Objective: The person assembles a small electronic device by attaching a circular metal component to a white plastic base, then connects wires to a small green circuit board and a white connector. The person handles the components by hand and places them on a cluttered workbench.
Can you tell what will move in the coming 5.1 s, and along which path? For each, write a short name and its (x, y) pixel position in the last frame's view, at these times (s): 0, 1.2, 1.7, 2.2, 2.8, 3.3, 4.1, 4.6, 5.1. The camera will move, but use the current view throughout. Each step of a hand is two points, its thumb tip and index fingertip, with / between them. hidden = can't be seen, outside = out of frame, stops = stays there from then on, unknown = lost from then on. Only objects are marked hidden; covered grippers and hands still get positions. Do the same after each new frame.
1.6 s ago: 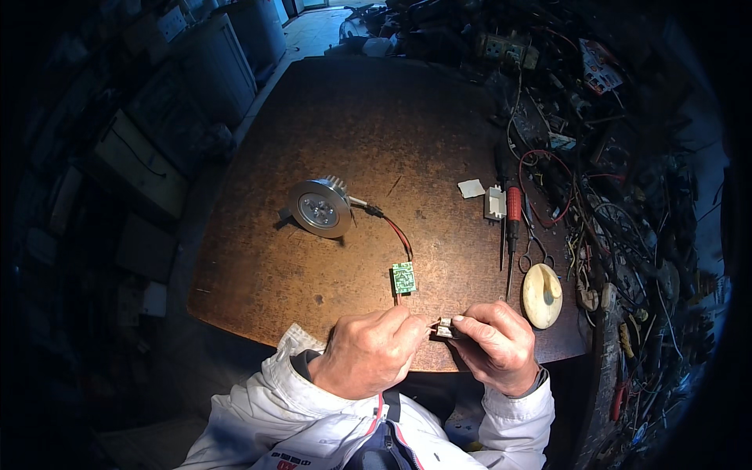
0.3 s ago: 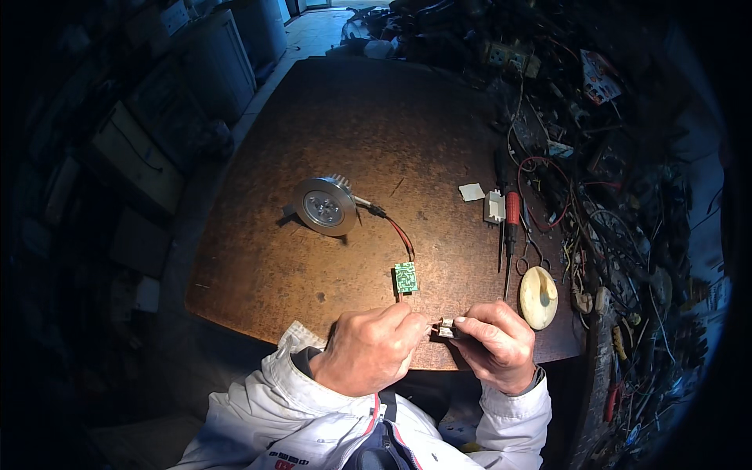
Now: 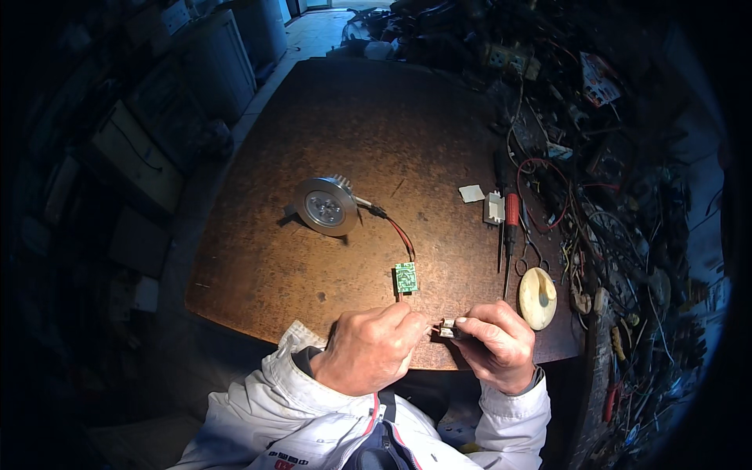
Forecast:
green circuit board with wires: (405, 278) (408, 277) (404, 269) (403, 264) (412, 270) (417, 263) (418, 264) (407, 263) (402, 260)
white power connector with cord: (450, 328) (451, 326) (487, 288) (488, 286) (496, 278) stops
left hand: (408, 334)/(410, 333) (414, 331)/(415, 326) (414, 307)/(411, 302) (406, 288)/(409, 288) (419, 296)/(428, 295) (422, 297)/(428, 300) (421, 297)/(425, 300) (386, 291)/(393, 290) (379, 285)/(383, 287)
right hand: (456, 335)/(460, 319) (458, 333)/(462, 319) (487, 300)/(498, 281) (479, 289)/(488, 281) (431, 305)/(426, 290) (433, 298)/(426, 293) (438, 292)/(433, 291) (418, 319)/(415, 310) (493, 271)/(506, 256)

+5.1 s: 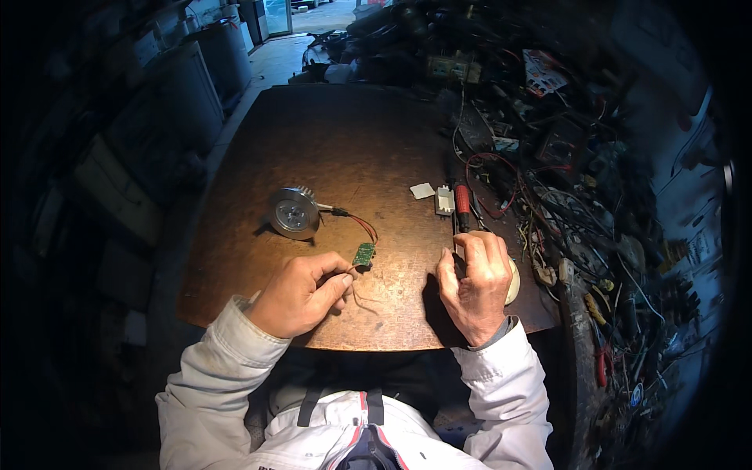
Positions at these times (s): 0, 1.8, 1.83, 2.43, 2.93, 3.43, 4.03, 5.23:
white power connector with cord: (456, 257) (455, 256) (455, 253) (454, 284) (449, 289) (446, 292) (447, 298) (436, 305)
left hand: (346, 279)/(351, 281) (382, 308)/(381, 291) (383, 306)/(381, 290) (387, 291)/(386, 281) (389, 295)/(389, 286) (390, 290)/(392, 283) (391, 283)/(392, 278) (392, 282)/(392, 280)
right hand: (450, 255)/(458, 239) (449, 272)/(460, 242) (446, 271)/(459, 243) (411, 289)/(414, 270) (408, 289)/(410, 278) (408, 291)/(411, 295) (408, 295)/(416, 276) (403, 289)/(404, 275)

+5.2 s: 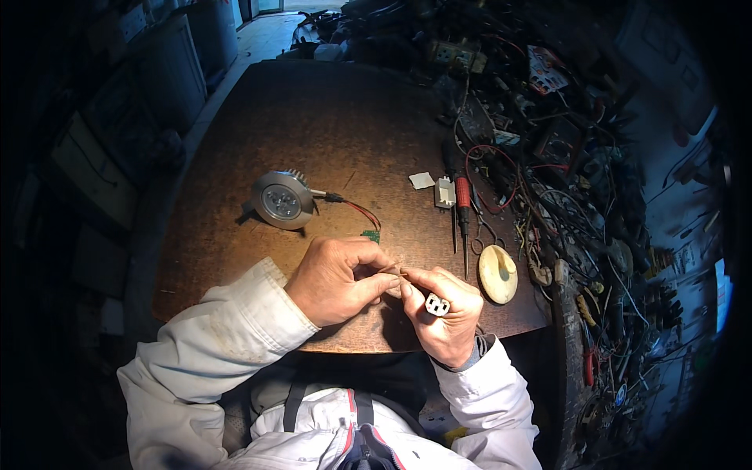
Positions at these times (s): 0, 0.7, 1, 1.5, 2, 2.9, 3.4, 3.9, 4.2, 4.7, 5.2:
white power connector with cord: (437, 305) (436, 301) (452, 294) (444, 297) (436, 300) (444, 294) (436, 279) (425, 282) stops
left hand: (390, 278)/(390, 276) (392, 283)/(391, 273) (391, 286)/(398, 271) (386, 278)/(392, 272) (388, 285)/(393, 276) (383, 293)/(388, 278) (388, 280)/(392, 279) (384, 276)/(387, 280) (387, 276)/(387, 280) (388, 284)/(389, 278) (387, 288)/(393, 277)
right hand: (402, 287)/(404, 272) (406, 279)/(412, 262) (413, 278)/(414, 270) (411, 281)/(416, 270) (405, 283)/(410, 272) (408, 283)/(410, 276) (414, 289)/(428, 261) (429, 295)/(426, 272) (427, 298)/(425, 283) stops

